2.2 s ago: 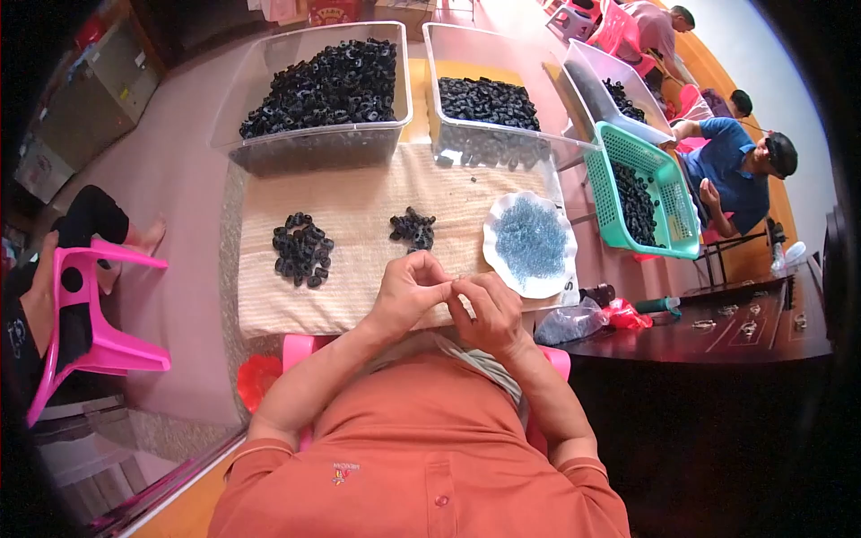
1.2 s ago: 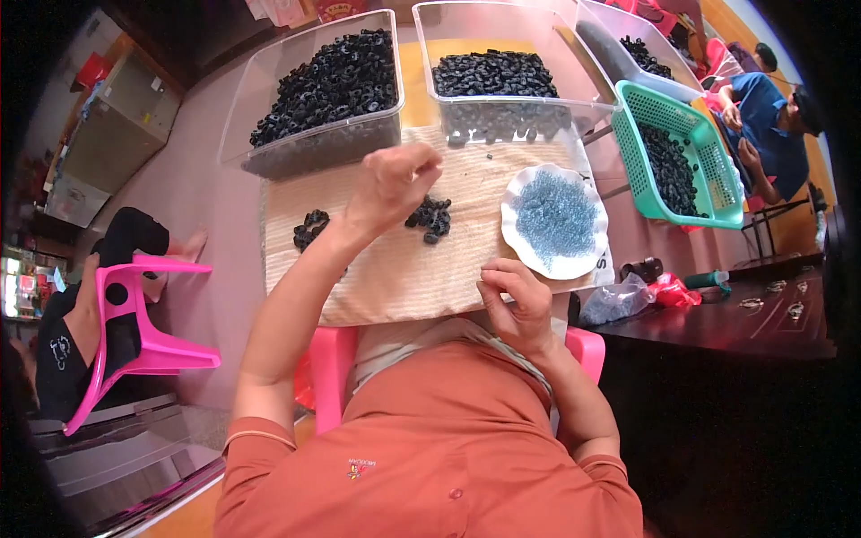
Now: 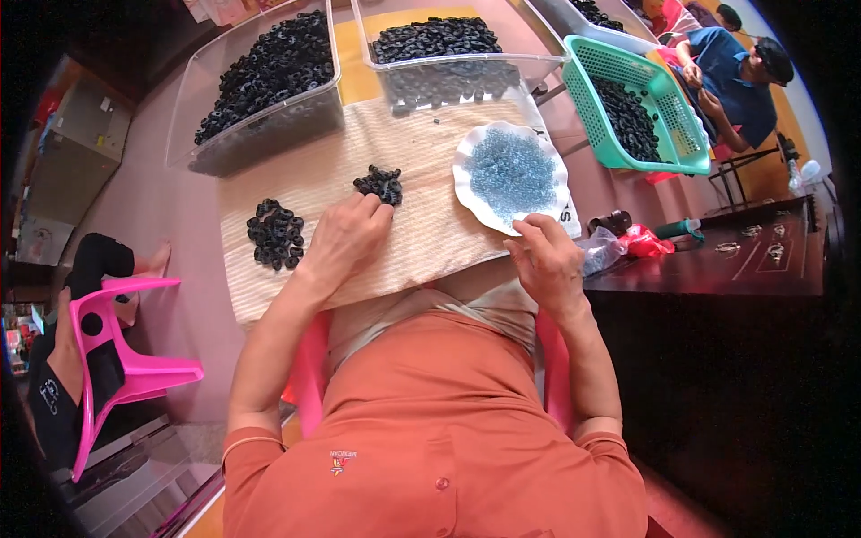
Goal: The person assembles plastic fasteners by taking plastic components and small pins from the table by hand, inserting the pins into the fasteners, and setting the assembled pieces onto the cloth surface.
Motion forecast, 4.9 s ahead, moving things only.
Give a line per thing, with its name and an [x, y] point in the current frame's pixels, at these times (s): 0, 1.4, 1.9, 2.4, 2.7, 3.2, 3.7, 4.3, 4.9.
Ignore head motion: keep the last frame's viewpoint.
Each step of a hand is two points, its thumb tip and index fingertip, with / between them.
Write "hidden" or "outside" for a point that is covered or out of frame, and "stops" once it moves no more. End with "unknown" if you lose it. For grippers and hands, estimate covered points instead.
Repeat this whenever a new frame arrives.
white scalloped plate of blue pins: [511, 178] [510, 175] [509, 166] [504, 161] stops
left hand: [380, 221]/[379, 220] [386, 241]/[391, 234] stops
right hand: [513, 244]/[518, 227] [506, 240]/[508, 229] [519, 228]/[509, 217] [516, 231]/[511, 219] [508, 245]/[499, 227] [502, 242]/[500, 235] [499, 245]/[503, 244] [500, 259]/[502, 256] [499, 269]/[501, 264]

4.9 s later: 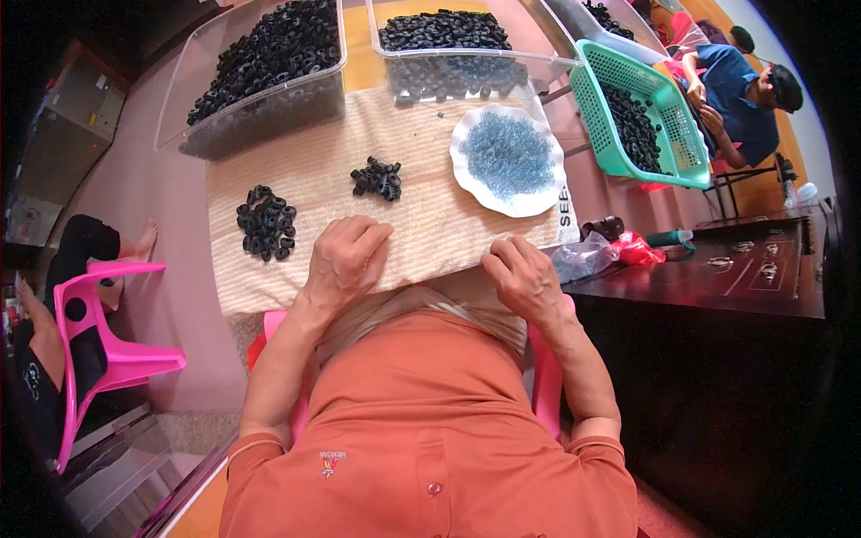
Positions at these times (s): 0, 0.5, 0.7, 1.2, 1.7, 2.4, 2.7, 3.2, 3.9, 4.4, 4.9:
small black plastic fastener shell: hidden hidden hidden [387, 231] [412, 226] [430, 233] [430, 234] [428, 246] [420, 233] stops
small black plastic fastener cap: hidden hidden hidden hidden hidden hidden hidden hidden [403, 171] [428, 195] [425, 223]
left hand: [382, 240]/[387, 232] [384, 240]/[389, 231] [384, 241]/[389, 232] [388, 240]/[388, 226] [407, 234]/[407, 220] [416, 233]/[415, 227] [417, 237]/[415, 231] [423, 250]/[417, 241] [423, 244]/[416, 235] stops
right hand: [495, 270]/[497, 265] [490, 263]/[498, 264] [491, 260]/[498, 261] [495, 259]/[490, 249] [462, 242]/[469, 232] [431, 246]/[439, 235] [430, 245]/[436, 232] [436, 255]/[428, 237] [416, 174]/[401, 160] [426, 203]/[423, 192] [425, 231]/[422, 222]

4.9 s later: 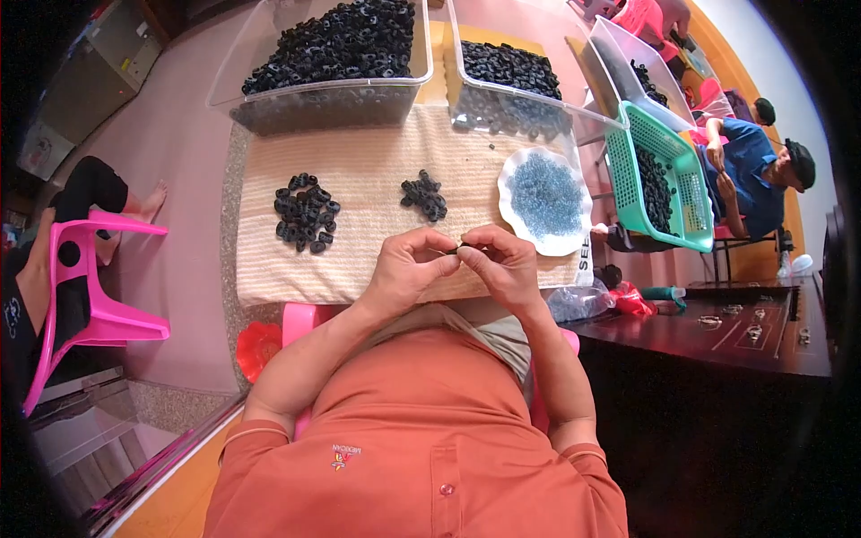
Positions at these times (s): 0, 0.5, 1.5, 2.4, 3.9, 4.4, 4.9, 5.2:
small black plastic fastener shell: [452, 252] [455, 252] [455, 256] [455, 259] [459, 278] [458, 266] stops
small black plastic fastener cap: [463, 245] [466, 248] [460, 254] [460, 259] [461, 278] [461, 266] stops
left hand: [455, 259]/[454, 248] [456, 263]/[453, 252] [457, 264]/[456, 254] [455, 268]/[452, 257] [458, 283]/[450, 279] [456, 274]/[449, 265] stops
right hand: [461, 252]/[461, 243] [467, 253]/[468, 238] [466, 255]/[467, 247] [466, 262]/[469, 255] [468, 280]/[469, 275] [469, 269]/[468, 260] [459, 278]/[464, 254] [458, 274]/[462, 256]

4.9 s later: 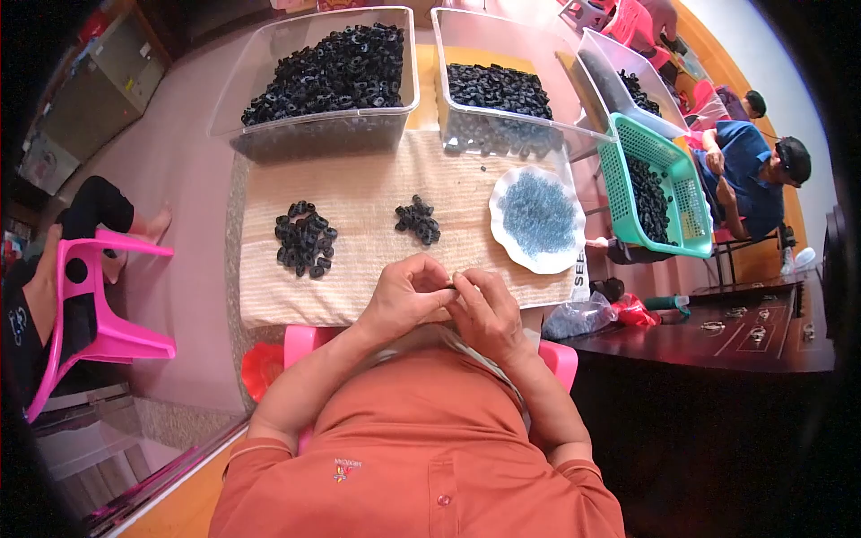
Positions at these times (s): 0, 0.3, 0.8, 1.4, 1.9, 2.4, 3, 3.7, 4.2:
small black plastic fastener shell: [449, 285] [448, 284] [453, 267] hidden hidden hidden hidden hidden hidden
small black plastic fastener cap: [451, 285] [449, 284] [455, 267] hidden hidden hidden hidden hidden hidden
small black plastic fastener shell: hidden hidden hidden hidden hidden hidden hidden [435, 242] [437, 272]
left hand: [454, 293]/[446, 284] [451, 290]/[442, 283] [454, 274]/[446, 268] [483, 108]/[485, 99] [418, 209]/[417, 196] [424, 244]/[434, 224] [417, 235]/[426, 226] [431, 248]/[441, 236] [441, 280]/[443, 267]
right hand: [454, 299]/[457, 276] [452, 295]/[455, 278] [455, 289]/[464, 271] [469, 287]/[477, 275] [458, 296]/[461, 288] [450, 300]/[453, 293] [449, 301]/[452, 295] [529, 284]/[536, 270] [541, 281]/[536, 265]

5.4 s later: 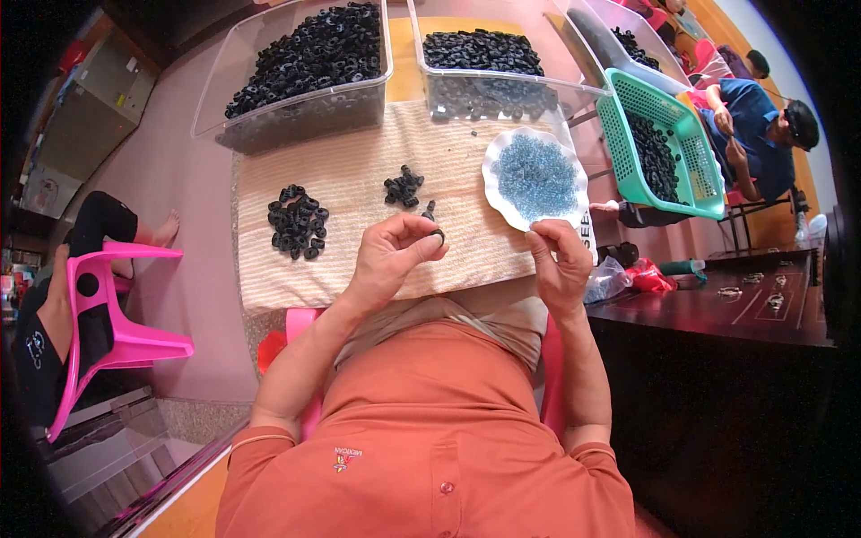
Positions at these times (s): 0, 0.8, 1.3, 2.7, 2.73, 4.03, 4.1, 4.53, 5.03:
small black plastic fastener shell: [439, 235] [452, 247] [455, 249] [435, 235] [435, 234] [442, 244] [442, 244] [446, 251] [447, 252]
small black plastic fastener cap: [430, 206] [430, 206] [430, 206] [447, 209] [449, 211] [448, 240] [448, 240] [450, 250] [451, 251]
left hand: [433, 240]/[436, 228] [437, 241]/[440, 234] [444, 248]/[443, 240] [430, 242]/[427, 231] [430, 241]/[427, 231] [444, 251]/[440, 246] [443, 251]/[440, 245] [446, 258]/[440, 251] [447, 261]/[439, 255]
right hand: [529, 236]/[534, 229] [460, 256]/[465, 249] [456, 259]/[461, 248] [450, 218]/[449, 207] [451, 218]/[451, 208] [452, 248]/[455, 239] [453, 249]/[455, 239] [457, 256]/[458, 250] [456, 260]/[456, 251]

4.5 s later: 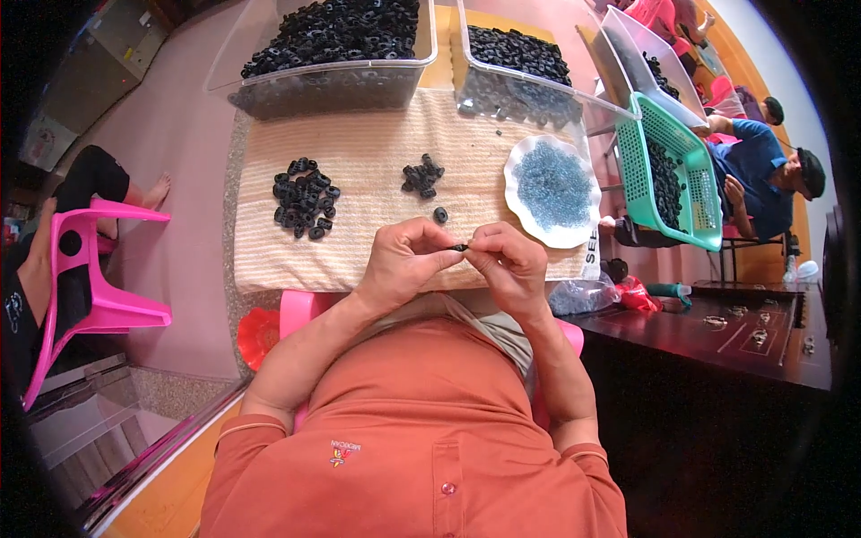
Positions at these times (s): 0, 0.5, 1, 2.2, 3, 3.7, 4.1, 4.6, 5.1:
left hand: [458, 255]/[453, 247] [457, 257]/[451, 250] [458, 257]/[452, 245] [494, 126]/[489, 115] [426, 224]/[438, 217] [448, 254]/[459, 245] [455, 258]/[463, 251] [460, 264]/[466, 255] [466, 264]/[472, 255]
right hand: [469, 254]/[472, 248] [466, 257]/[467, 249] [460, 260]/[468, 240] [478, 247]/[486, 234] [474, 255]/[480, 246] [537, 245]/[544, 238] [531, 241]/[542, 220] [530, 241]/[542, 232] [536, 238]/[542, 234]

